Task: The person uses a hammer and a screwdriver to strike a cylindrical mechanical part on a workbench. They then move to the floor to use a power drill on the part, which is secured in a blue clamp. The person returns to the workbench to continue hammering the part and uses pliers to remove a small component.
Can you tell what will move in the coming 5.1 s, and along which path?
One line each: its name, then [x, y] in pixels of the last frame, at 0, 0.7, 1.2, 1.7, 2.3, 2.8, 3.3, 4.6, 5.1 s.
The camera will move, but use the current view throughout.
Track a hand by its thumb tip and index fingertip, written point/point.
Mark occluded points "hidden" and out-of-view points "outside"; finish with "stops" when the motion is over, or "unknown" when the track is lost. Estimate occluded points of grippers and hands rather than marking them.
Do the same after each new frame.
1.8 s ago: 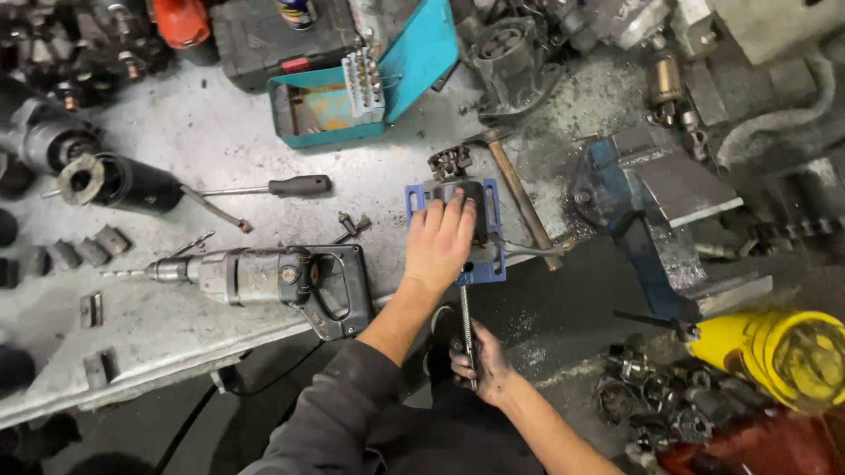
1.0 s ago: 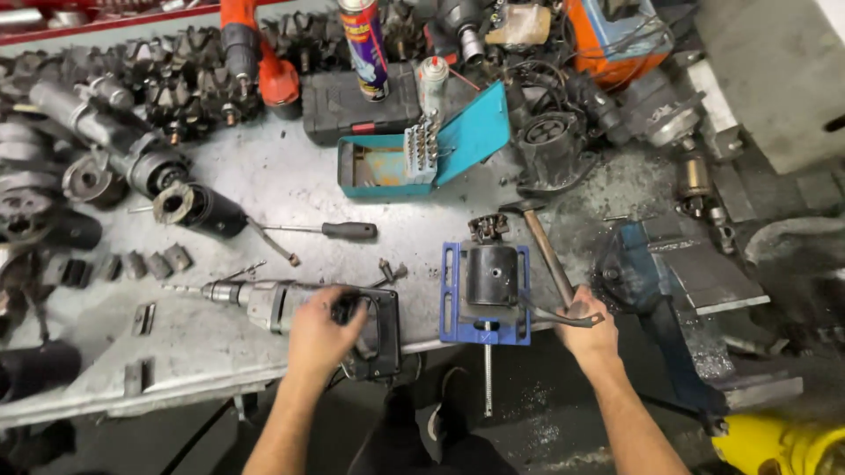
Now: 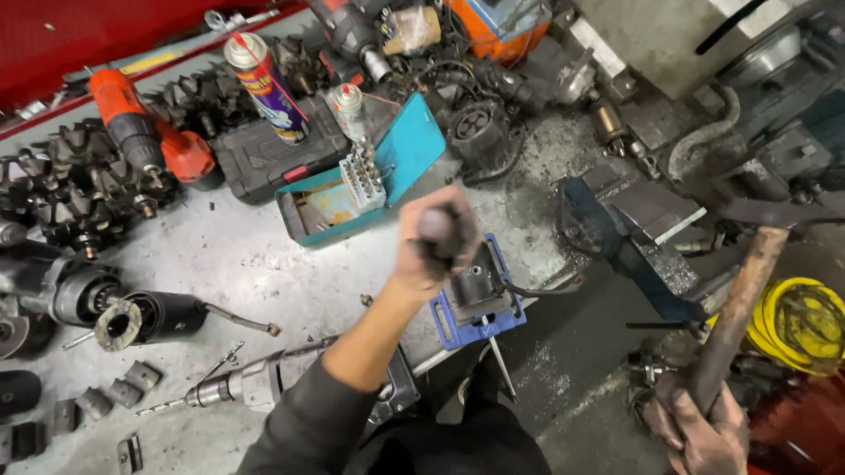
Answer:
wooden-handled hammer: [746, 290] [698, 284] [706, 279] [747, 277] [679, 271] [626, 270] [675, 292] [744, 283] [640, 295]
black-handled screwdriver: [442, 234] [480, 241] [499, 239] [509, 239] [515, 242] [515, 231] [543, 251] [551, 232] [542, 226]
left hand: [433, 218]/[460, 231] [465, 242]/[484, 244] [525, 235]/[508, 227] [546, 232]/[528, 227] [555, 232]/[534, 231] [550, 223]/[528, 227] [577, 255]/[562, 244] [576, 246]/[565, 224] [570, 244]/[563, 225]
right hand: [679, 394]/[673, 368] [668, 391]/[653, 368] [689, 383]/[669, 375] [692, 382]/[678, 348] [721, 378]/[705, 377] [676, 376]/[702, 392] [682, 391]/[710, 408] [721, 392]/[752, 419] [660, 401]/[680, 422]

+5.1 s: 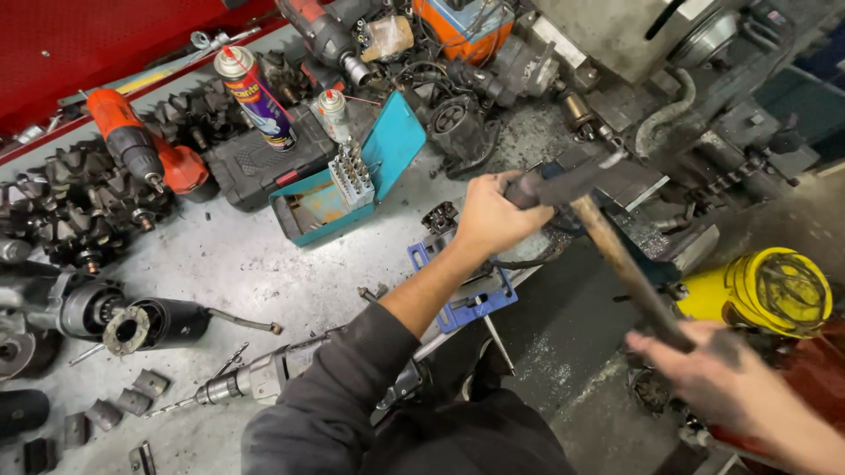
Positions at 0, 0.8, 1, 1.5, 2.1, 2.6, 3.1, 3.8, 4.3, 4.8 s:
wooden-handled hammer: [614, 251] [783, 185] [641, 224] [621, 242] [613, 241] [669, 206] [545, 202] [525, 202] stops
black-handled screwdriver: [519, 195] [521, 200] [518, 195] [521, 202] [514, 202] [446, 181] [341, 273] [307, 267] stops
left hand: [547, 210]/[539, 196] [548, 213]/[536, 196] [544, 208]/[533, 198] [547, 214]/[531, 191] [540, 215]/[530, 199] [484, 194]/[479, 190] [356, 283]/[361, 263] [410, 272]/[403, 252] [475, 225]/[448, 247] [476, 223]/[439, 247]
right hand: [645, 350]/[665, 368] [715, 296]/[729, 298] [679, 328]/[704, 337] [696, 301]/[711, 306] [673, 312]/[695, 318] [659, 301]/[694, 337] [557, 249]/[569, 252] [530, 271]/[544, 249] [457, 305]/[461, 288] [469, 286]/[467, 281]

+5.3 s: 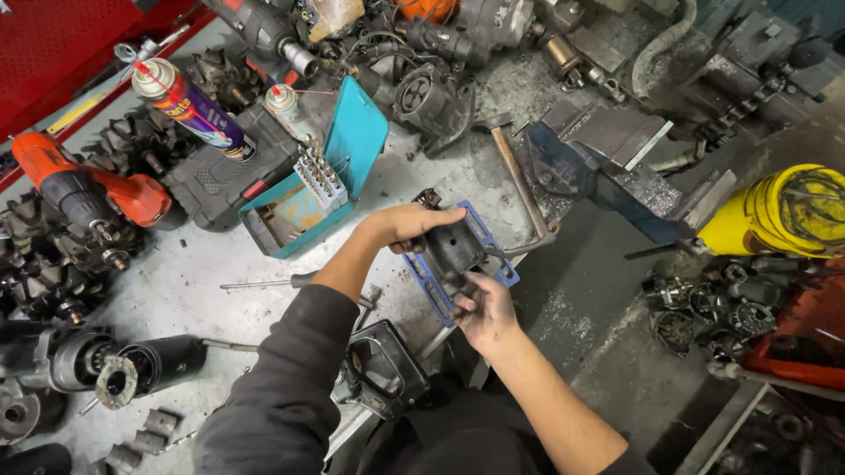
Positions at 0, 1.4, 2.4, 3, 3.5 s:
small metal block with a hole: [471, 290] [501, 313] [514, 392] outside outside
dark curved metal piece: hidden [419, 282] [459, 371] outside outside
left hand: [463, 214]/[422, 239] [444, 289]/[438, 279] [501, 384]/[495, 366] outside/[417, 468] outside
right hand: [470, 273]/[461, 277] [509, 332]/[505, 319] [520, 411]/[522, 372] outside outside

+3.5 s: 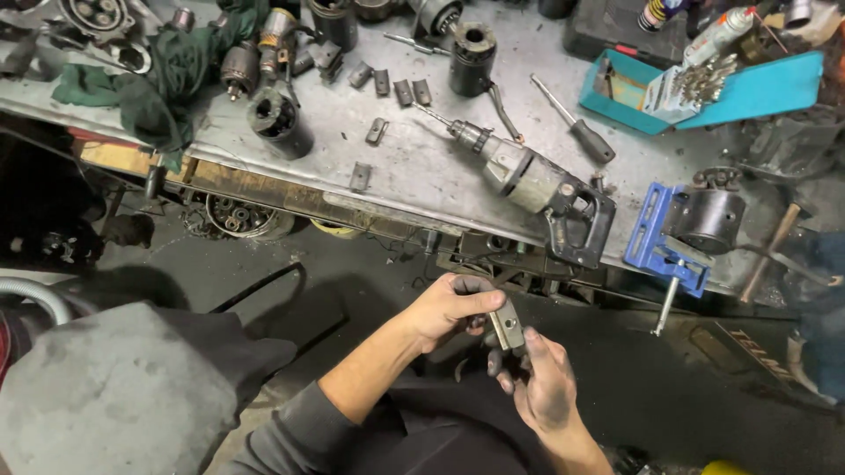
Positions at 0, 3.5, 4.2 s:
orange-handled long-nose pliers: hidden [553, 4] [439, 225]
small metal block with a hole: [506, 323] hidden [378, 166]
dark curved metal piece: [473, 286] hidden [337, 165]
right hand: [535, 330]/[498, 333] [558, 21]/[546, 23] [445, 248]/[451, 215]

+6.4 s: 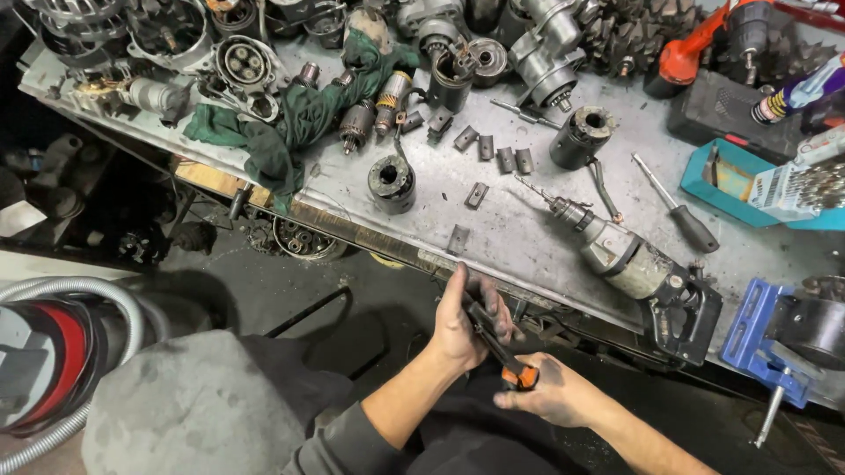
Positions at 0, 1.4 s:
orange-handled long-nose pliers: [512, 367] [512, 395]
small metal block with a hole: [475, 310] [487, 342]
left hand: [457, 267]/[485, 301] [473, 292]/[492, 333]
right hand: [499, 412]/[522, 396] [506, 454]/[528, 426]

